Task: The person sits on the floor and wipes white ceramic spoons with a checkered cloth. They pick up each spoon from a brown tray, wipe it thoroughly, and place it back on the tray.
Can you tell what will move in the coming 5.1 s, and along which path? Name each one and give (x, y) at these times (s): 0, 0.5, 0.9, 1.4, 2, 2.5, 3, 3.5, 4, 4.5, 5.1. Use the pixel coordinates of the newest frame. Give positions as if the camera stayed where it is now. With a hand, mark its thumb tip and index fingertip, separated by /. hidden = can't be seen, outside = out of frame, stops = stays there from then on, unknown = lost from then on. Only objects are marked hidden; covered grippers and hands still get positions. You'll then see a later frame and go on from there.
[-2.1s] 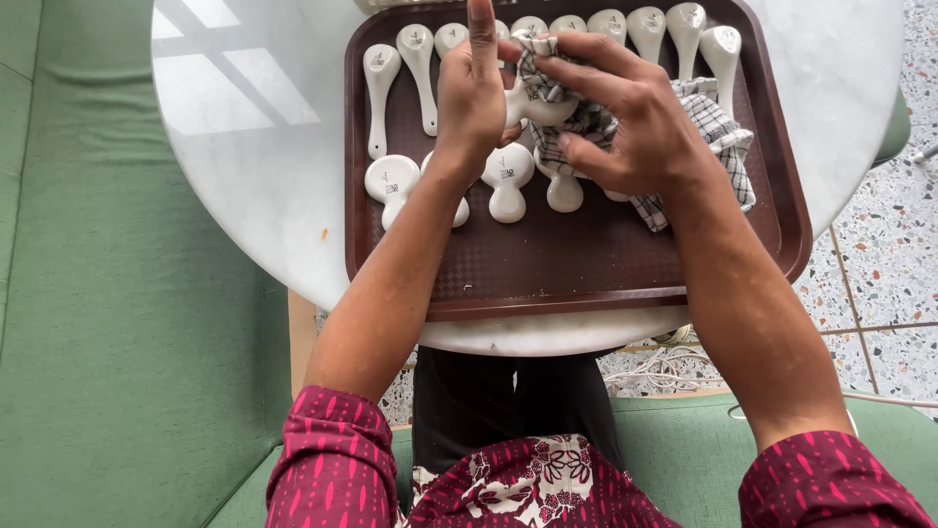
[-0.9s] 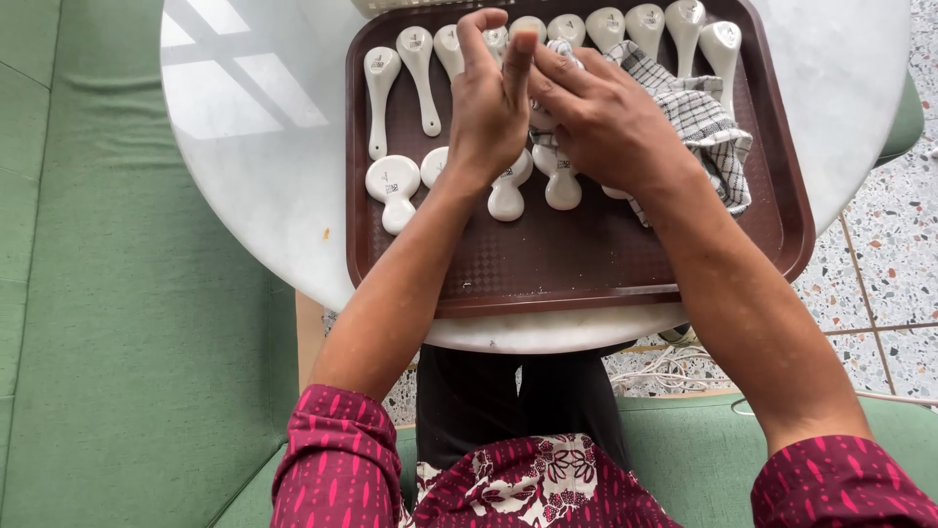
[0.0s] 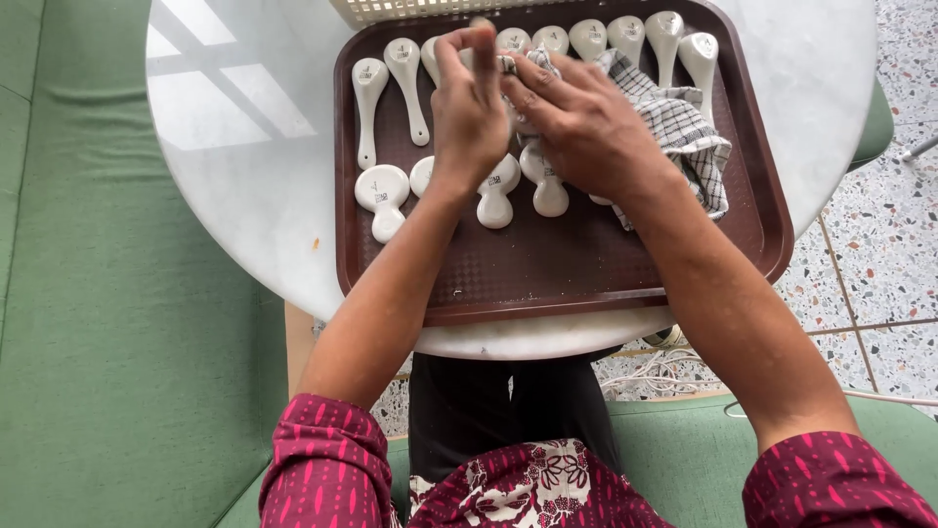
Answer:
white ceramic spoon rest: (511, 110) (517, 102) (503, 107) (509, 115) (516, 106) (508, 111) (533, 92) (500, 79) (490, 88) stops
checkered cloth: (671, 132) (669, 133) (672, 136) (670, 135) (672, 136) (669, 134) (680, 151) (675, 167) (671, 153) stops
left hand: (463, 38)/(489, 51) (481, 43)/(488, 51) (446, 34)/(497, 75) (469, 34)/(489, 102) (526, 62)/(514, 40) (491, 44)/(507, 48) (527, 61)/(531, 51) (458, 37)/(508, 34) (430, 35)/(509, 40) (425, 34)/(505, 45) (439, 37)/(515, 51)
right hand: (534, 107)/(500, 78) (537, 114)/(499, 77) (518, 115)/(507, 82) (524, 130)/(506, 84) (525, 130)/(511, 91) (534, 126)/(503, 95) (539, 116)/(547, 51) (546, 114)/(554, 104) (531, 95)/(504, 81) (532, 118)/(488, 89) (543, 108)/(506, 48)

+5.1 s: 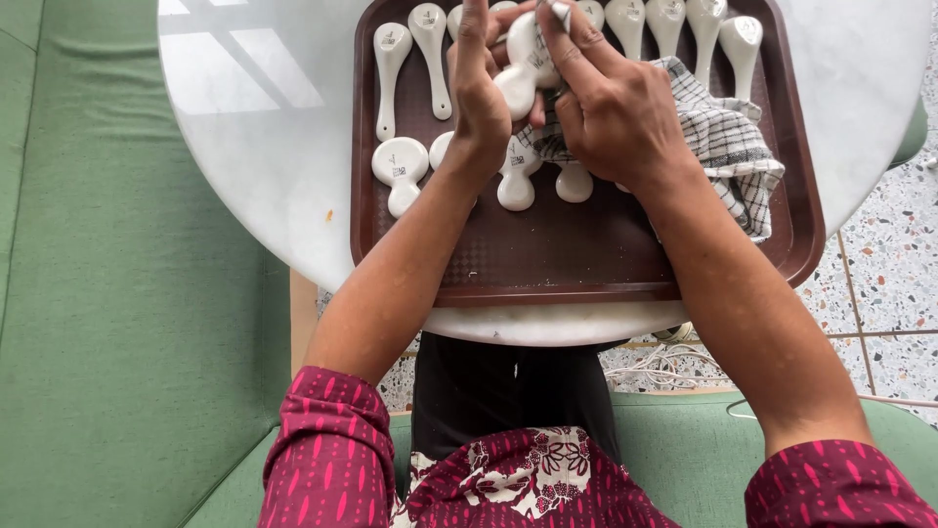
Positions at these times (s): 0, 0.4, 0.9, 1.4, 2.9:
white ceramic spoon rest: (525, 65) (498, 43) (497, 49) (497, 48) (532, 59)
checkered cloth: (712, 141) (713, 144) (689, 141) (691, 135) (650, 119)
left hand: outside/(550, 19) outside/(489, 11) (434, 6)/outside (411, 5)/(516, 19) (471, 2)/(550, 25)
right hand: (575, 84)/(542, 15) (591, 84)/(567, 58) (549, 128)/(507, 79) (549, 140)/(501, 84) (658, 15)/(643, 28)

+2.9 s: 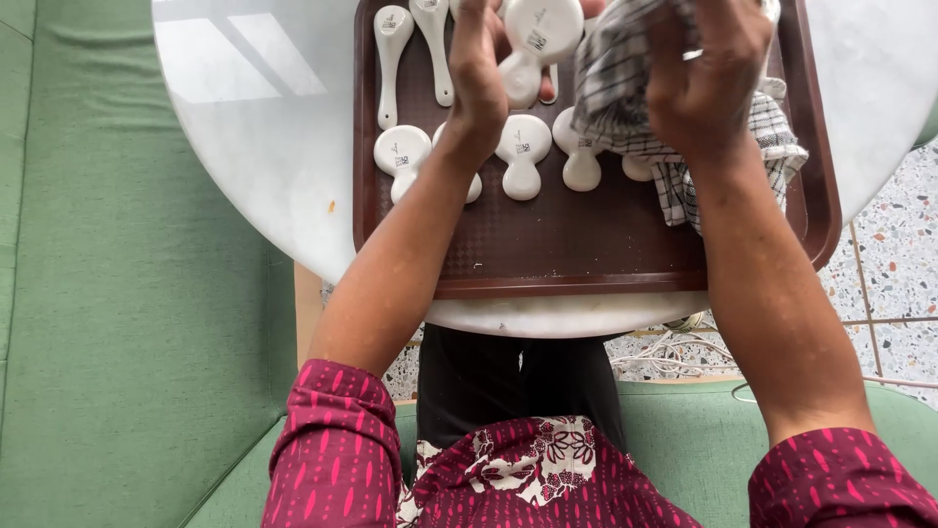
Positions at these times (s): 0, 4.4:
white ceramic spoon rest: (536, 41) (731, 158)
left hand: outside/(555, 5) (752, 159)/(722, 113)

